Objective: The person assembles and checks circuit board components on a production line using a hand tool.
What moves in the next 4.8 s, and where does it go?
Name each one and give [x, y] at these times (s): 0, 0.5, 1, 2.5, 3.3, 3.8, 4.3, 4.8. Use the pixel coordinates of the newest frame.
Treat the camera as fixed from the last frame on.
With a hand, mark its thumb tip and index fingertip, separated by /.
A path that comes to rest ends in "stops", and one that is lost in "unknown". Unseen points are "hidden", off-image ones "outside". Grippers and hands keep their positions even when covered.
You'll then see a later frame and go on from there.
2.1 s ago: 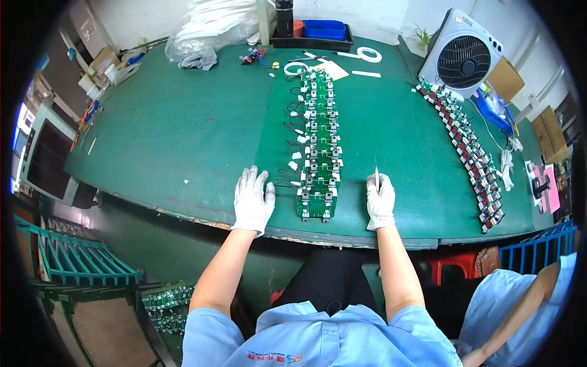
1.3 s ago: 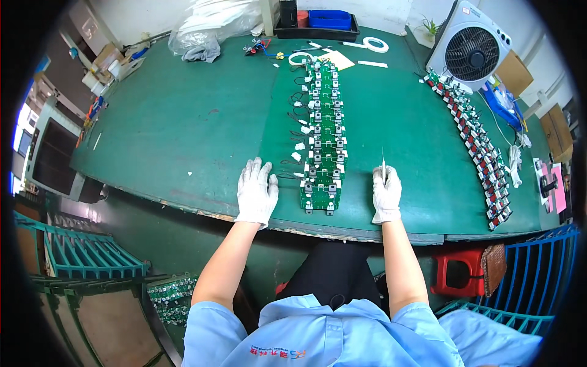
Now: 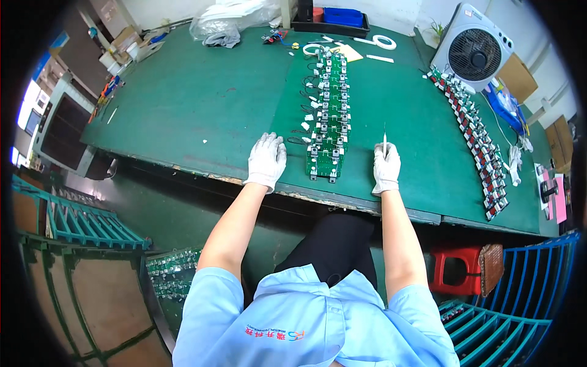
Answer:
white-handled utility knife: [385, 142] [388, 142] [399, 141] [409, 137] [421, 135] [425, 136] stops
left hand: [281, 147]/[279, 138] [276, 144]/[275, 136] [276, 141]/[274, 138] [229, 170]/[215, 164] [201, 261]/[197, 262] [205, 265]/[200, 265] stops
right hand: [378, 145]/[379, 147] [380, 143]/[380, 145] [389, 142]/[388, 141] [400, 141]/[398, 138] [411, 140]/[410, 138] [415, 140]/[414, 137] stops

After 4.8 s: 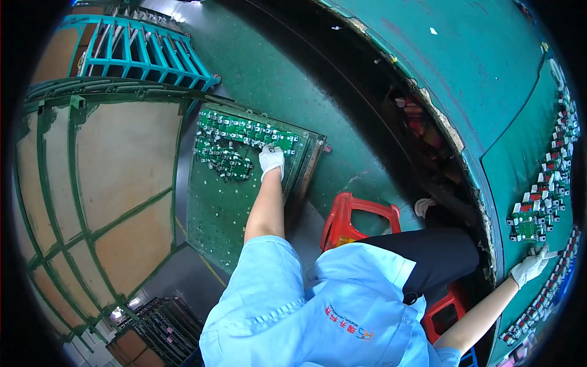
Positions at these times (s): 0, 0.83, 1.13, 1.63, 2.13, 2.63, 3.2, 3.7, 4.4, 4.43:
white-handled utility knife: [549, 255] [550, 255] [550, 254] [550, 253] [549, 253] [546, 247] [544, 244] [545, 240] [513, 295] [510, 298]
left hand: [278, 147]/[273, 147] [279, 149]/[270, 151] [278, 149]/[269, 151] [261, 130]/[241, 129] [265, 128]/[245, 128] [416, 145]/[435, 112] [461, 204]/[491, 158] [465, 190]/[500, 138] [522, 285]/[543, 272] [523, 289]/[539, 280]
right hand: [545, 249]/[546, 242] [545, 249]/[546, 243] [545, 248]/[545, 242] [544, 247]/[545, 241] [544, 248]/[545, 243] [541, 240]/[540, 236] [542, 238]/[538, 232] [542, 235]/[538, 229] [514, 289]/[512, 281] [507, 294]/[506, 286]

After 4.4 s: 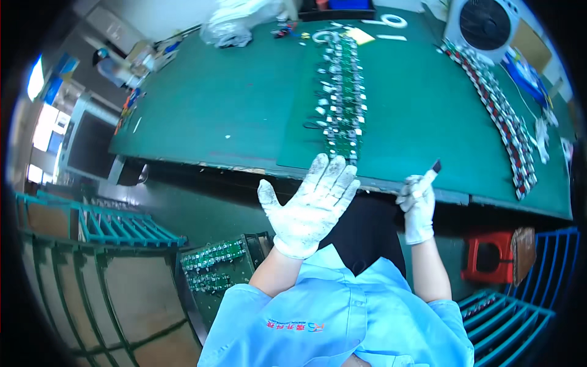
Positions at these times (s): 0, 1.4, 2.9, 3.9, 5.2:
white-handled utility knife: [427, 180] [450, 239] [436, 256] [416, 248] [443, 262]
left hand: [263, 180]/[324, 154] [358, 177]/[402, 181] [395, 268]/[414, 263] [407, 240]/[419, 217] [433, 225]/[440, 194]
right hand: [414, 183]/[410, 181] [466, 236]/[436, 203] [445, 262]/[414, 222] [393, 276]/[391, 228] [442, 261]/[437, 249]

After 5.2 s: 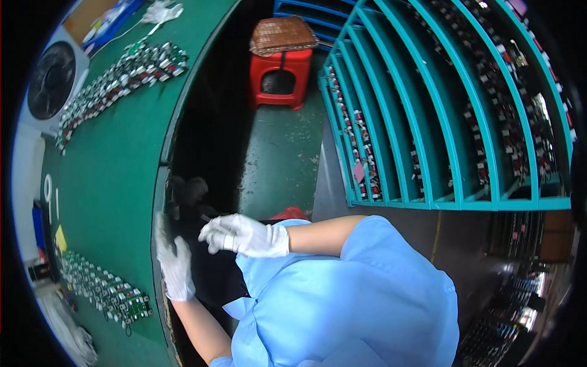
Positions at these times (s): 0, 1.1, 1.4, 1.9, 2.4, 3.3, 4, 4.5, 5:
white-handled utility knife: [216, 229] [409, 166] [410, 167] [405, 154] [415, 149] [245, 143] [172, 233] [173, 219] [204, 234]
green circuit board with red capacitors: hidden hidden hidden [412, 148] [406, 146] [206, 206] [188, 277] [182, 285] [204, 271]
left hand: [183, 232]/[157, 214] [167, 206]/[140, 194] stops
right hand: [210, 239]/[201, 238] [409, 171]/[412, 160] [410, 172]/[414, 164] [403, 158]/[405, 153] [412, 148]/[409, 148] [249, 169]/[229, 163] [170, 241]/[160, 252] [172, 237]/[161, 237] [192, 246]/[189, 242]

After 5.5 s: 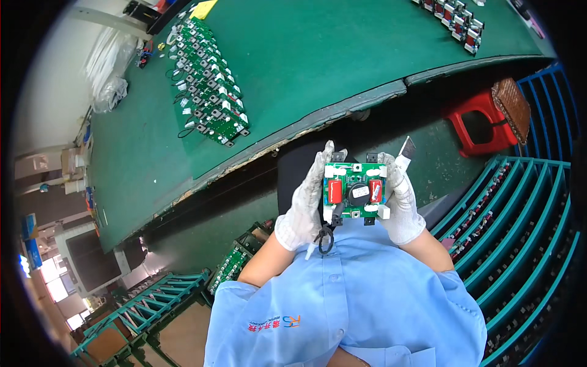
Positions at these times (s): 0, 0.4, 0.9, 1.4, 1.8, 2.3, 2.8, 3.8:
white-handled utility knife: [402, 160] [386, 161] [387, 162] [387, 173] [392, 170] [394, 174] [392, 180] [378, 168]
green circuit board with red capacitors: [355, 190] [349, 193] [349, 196] [331, 192] [339, 197] [339, 199] [333, 197] [340, 183]
left hand: [320, 182]/[327, 145] [332, 215]/[324, 158] [329, 214]/[324, 163] [267, 193]/[310, 172] [297, 211]/[349, 181] [299, 205]/[351, 192] [324, 200]/[348, 191] [329, 228]/[323, 186]
right hand: [390, 168]/[375, 159] [379, 165]/[363, 165] [385, 163]/[364, 163] [376, 175]/[355, 183] [384, 181]/[363, 177] [384, 173]/[364, 172] [380, 187]/[353, 187] [370, 168]/[352, 169]

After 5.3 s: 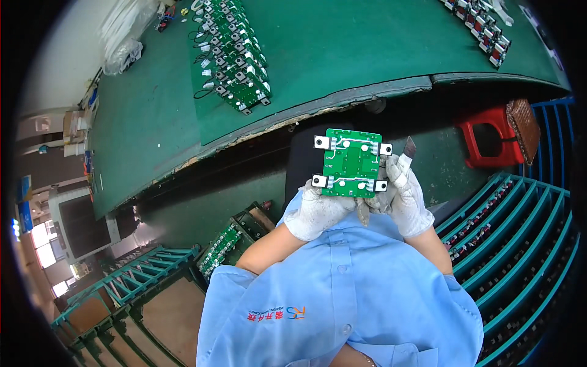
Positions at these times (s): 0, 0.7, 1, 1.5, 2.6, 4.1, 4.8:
white-handled utility knife: [404, 161] [409, 153] [385, 151] [357, 144] [368, 127] [337, 124] [339, 124]
green circuit board with red capacitors: [351, 163] [339, 164] [338, 169] [323, 141] [321, 147] [319, 142] [320, 142]
left hand: [315, 165]/[364, 157] [300, 165]/[360, 164] [298, 161]/[352, 165] [312, 143]/[326, 140] [311, 143]/[317, 145] [309, 138]/[317, 139] [308, 138]/[318, 139]
right hand: [392, 161]/[376, 157] [396, 148]/[379, 153] [361, 153]/[357, 144] [340, 152]/[339, 146] [363, 134]/[364, 124] [340, 130]/[349, 124] [340, 127]/[350, 122]

